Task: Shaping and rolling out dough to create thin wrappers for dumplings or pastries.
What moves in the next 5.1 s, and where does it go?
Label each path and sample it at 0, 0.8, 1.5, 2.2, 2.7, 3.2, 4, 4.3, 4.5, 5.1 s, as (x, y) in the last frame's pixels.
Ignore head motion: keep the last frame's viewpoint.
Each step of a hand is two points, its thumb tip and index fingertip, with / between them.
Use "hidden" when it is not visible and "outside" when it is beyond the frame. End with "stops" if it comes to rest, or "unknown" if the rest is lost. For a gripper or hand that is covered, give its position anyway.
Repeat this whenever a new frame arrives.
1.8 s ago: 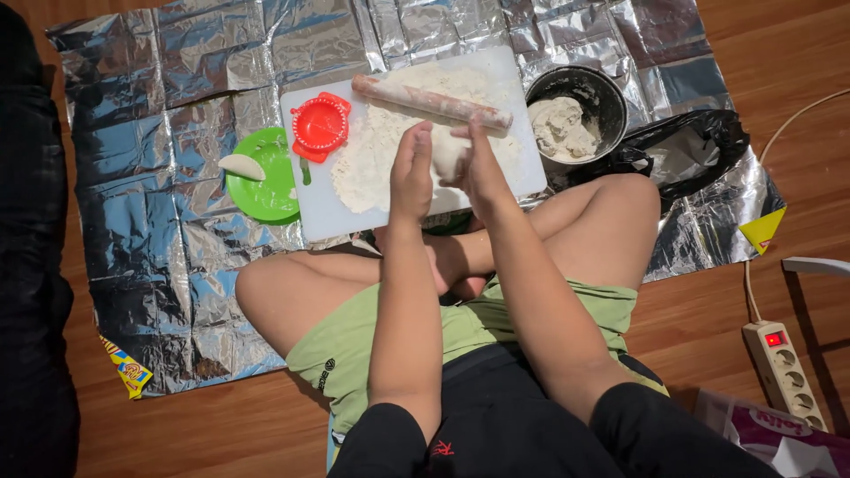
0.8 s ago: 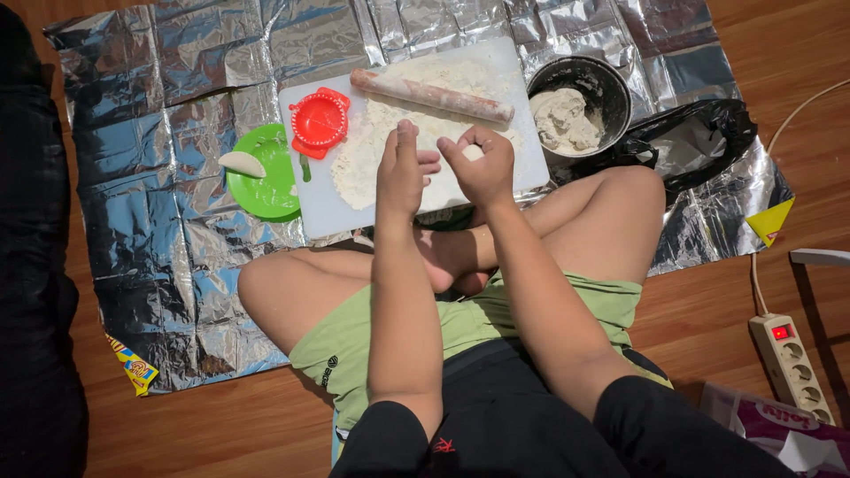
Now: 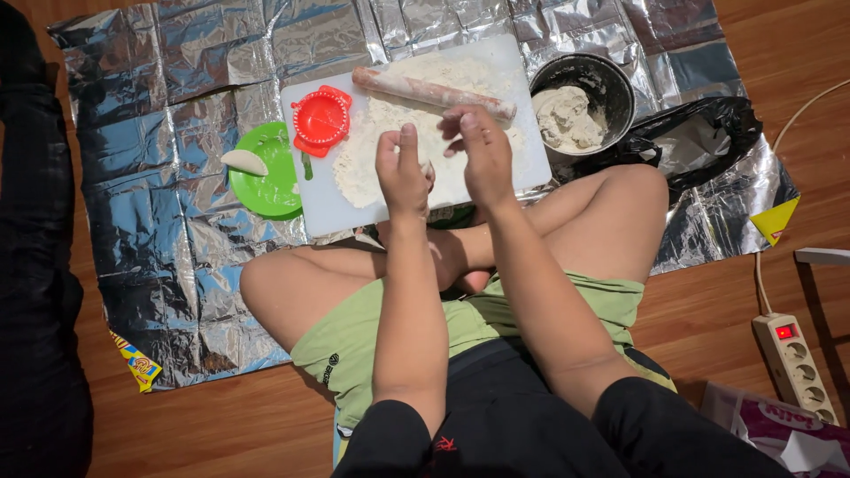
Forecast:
small white dough ball: (424, 173) (468, 167) (431, 172) (478, 148) (408, 165) (465, 153) (436, 162) (425, 166) (430, 165) (444, 162)
left hand: (405, 127)/(413, 141) (437, 127)/(443, 124) (412, 126)/(426, 150) (412, 125)/(433, 122) (352, 142)/(396, 140) (395, 124)/(422, 123) (384, 131)/(400, 144) (395, 125)/(423, 149) (406, 129)/(431, 132) (423, 122)/(423, 119)
right hand: (470, 113)/(446, 115) (466, 126)/(462, 165) (459, 124)/(441, 124) (459, 115)/(464, 169) (461, 110)/(443, 115) (442, 135)/(442, 136) (471, 109)/(443, 112) (472, 124)/(444, 124) (452, 144)/(428, 143) (470, 114)/(451, 121)

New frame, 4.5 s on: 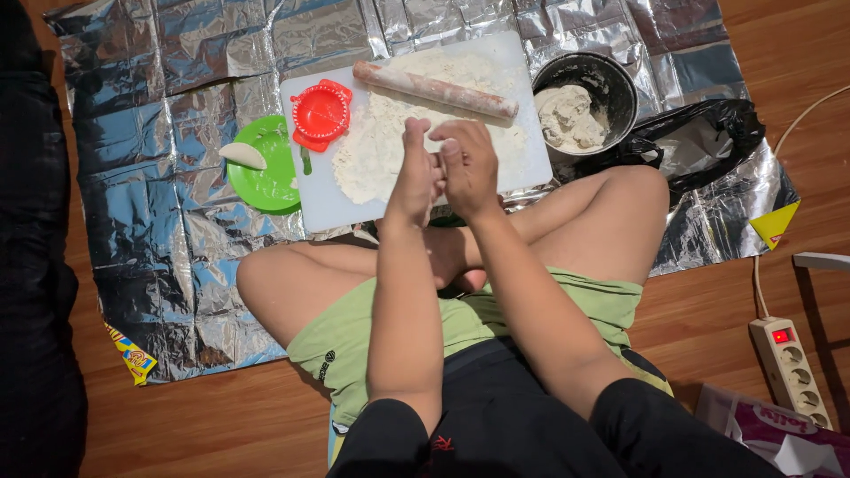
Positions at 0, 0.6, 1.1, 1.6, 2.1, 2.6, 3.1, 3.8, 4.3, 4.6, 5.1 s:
small white dough ball: (431, 162) (445, 159) (416, 166) (471, 149) (426, 163) (425, 171) (471, 156) (410, 168) (416, 168) (420, 168) (426, 167)
left hand: (407, 125)/(433, 128) (424, 118)/(424, 114) (390, 121)/(418, 144) (437, 121)/(446, 126) (408, 121)/(407, 121) (389, 125)/(420, 142) (413, 119)/(429, 126) (394, 126)/(405, 146) (416, 116)/(432, 133) (431, 117)/(430, 118) (414, 123)/(430, 147)
right hand: (453, 141)/(429, 139) (472, 111)/(453, 117) (463, 124)/(439, 118) (440, 139)/(459, 142) (461, 111)/(432, 125) (467, 159)/(431, 129) (441, 139)/(463, 158) (437, 130)/(424, 133) (463, 121)/(459, 151) (460, 119)/(455, 156) (454, 119)/(433, 124)

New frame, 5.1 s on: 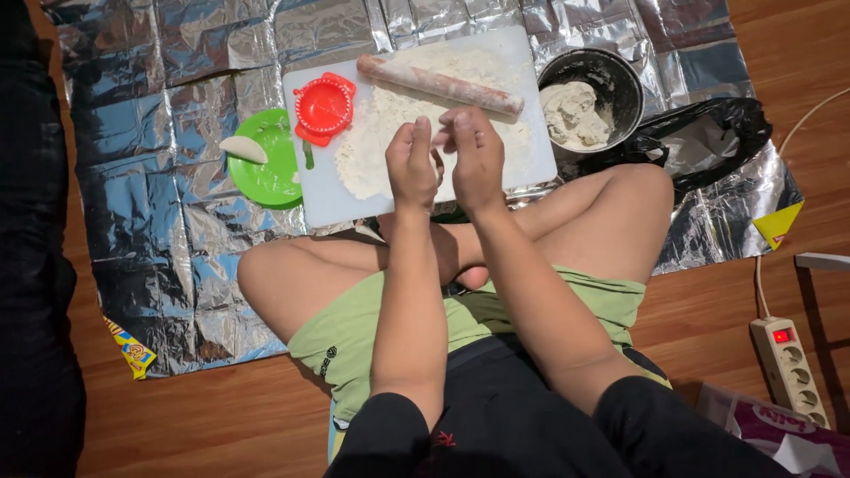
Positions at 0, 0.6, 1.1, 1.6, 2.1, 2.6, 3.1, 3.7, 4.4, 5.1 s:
small white dough ball: (432, 163) (442, 164) (457, 151) (410, 149) (454, 159) (436, 144) (423, 160) (416, 157) (407, 152) (383, 164)
left hand: (420, 118)/(436, 143) (409, 121)/(426, 130) (434, 117)/(435, 120) (425, 119)/(407, 132) (451, 116)/(437, 117) (436, 121)/(426, 118) (386, 117)/(410, 133) (418, 110)/(435, 115) (369, 124)/(401, 118) (335, 146)/(357, 145)
right hand: (463, 114)/(440, 120) (449, 145)/(438, 139) (480, 109)/(457, 138) (474, 109)/(441, 132) (467, 130)/(447, 142) (468, 113)/(453, 111) (450, 133)/(444, 105) (454, 127)/(456, 150) (487, 137)/(439, 96) (449, 149)/(404, 112)

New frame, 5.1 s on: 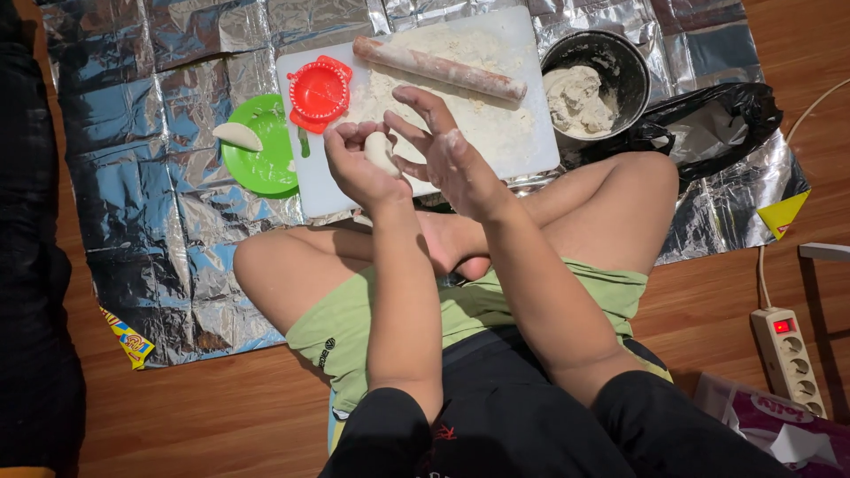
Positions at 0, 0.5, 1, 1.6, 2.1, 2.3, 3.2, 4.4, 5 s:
small white dough ball: (381, 153) (389, 149) (402, 137) (405, 143) (402, 129) (392, 123) (386, 151) (429, 109) (413, 142)
left hand: (331, 134)/(354, 133) (339, 125)/(371, 124) (354, 117)/(405, 122) (348, 110)/(404, 112) (364, 104)/(404, 113) (356, 109)/(385, 109) (320, 131)/(388, 154) (404, 98)/(435, 75) (377, 93)/(410, 145)
right hand: (450, 137)/(402, 98) (489, 97)/(426, 85) (469, 162)/(406, 83) (546, 107)/(474, 53) (444, 130)/(423, 68) (483, 155)/(437, 68) (535, 108)/(460, 70) (523, 144)/(499, 54) (570, 117)/(506, 73)

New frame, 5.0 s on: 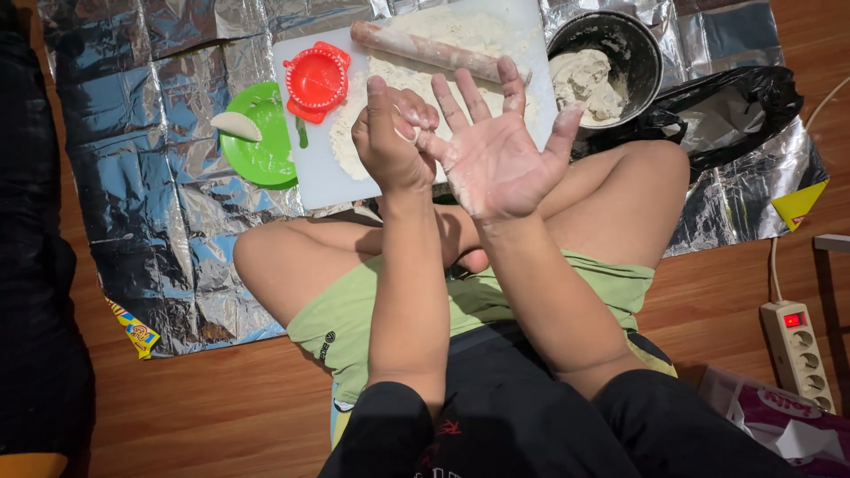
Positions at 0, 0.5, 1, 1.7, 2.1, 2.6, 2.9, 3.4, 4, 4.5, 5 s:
small white dough ball: (409, 134) (386, 98) (380, 122) (422, 138) (467, 131) (457, 121) (394, 131) (424, 128) (460, 126) (409, 142) (467, 135)
left hand: (371, 83)/(407, 138) (370, 100)/(371, 64) (347, 94)/(384, 101) (366, 99)/(411, 109) (426, 100)/(440, 73) (440, 91)/(441, 75) (366, 104)/(378, 108) (430, 88)/(434, 95) (431, 90)/(439, 78) (376, 97)/(413, 131) (399, 92)/(430, 92)
right hand: (574, 108)/(506, 61) (568, 83)/(495, 48) (570, 82)/(497, 50) (479, 119)/(444, 101) (444, 114)/(457, 123) (479, 90)/(453, 102) (447, 105)/(423, 107) (448, 124)/(431, 118) (479, 96)/(466, 99) (463, 114)/(437, 104) (437, 125)/(463, 125)

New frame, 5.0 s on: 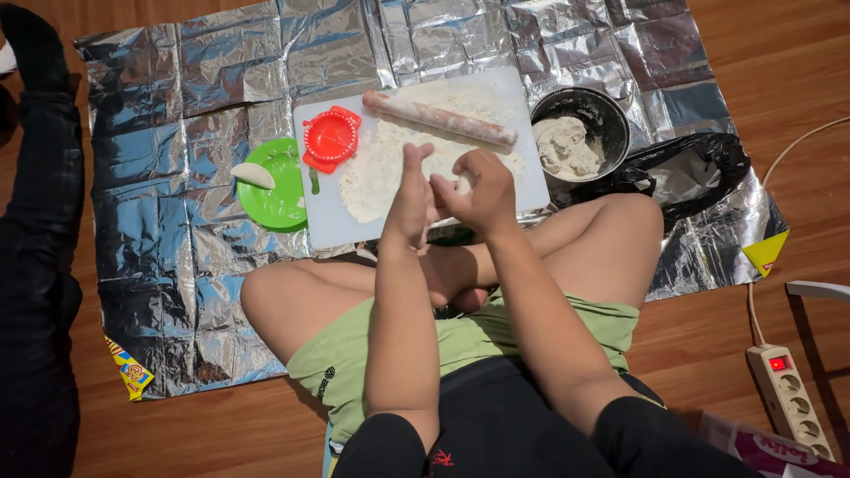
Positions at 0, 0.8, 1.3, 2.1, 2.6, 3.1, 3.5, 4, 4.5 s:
small white dough ball: (462, 183) (392, 184) (401, 182) (414, 179) (426, 183) (498, 171) (433, 163) (431, 188) (425, 188)
left hand: (405, 146)/(430, 147) (358, 155)/(385, 161) (405, 145)/(419, 147) (407, 152)/(404, 141) (394, 150)/(421, 154) (427, 147)/(438, 145) (431, 155)/(429, 141) (403, 153)/(431, 169) (412, 144)/(433, 153)
right hand: (436, 174)/(458, 174) (472, 144)/(442, 148) (454, 169)/(438, 176) (479, 140)/(435, 140) (465, 160)/(436, 145) (470, 150)/(481, 176) (477, 145)/(439, 140) (479, 173)/(458, 143) (475, 161)/(466, 191)

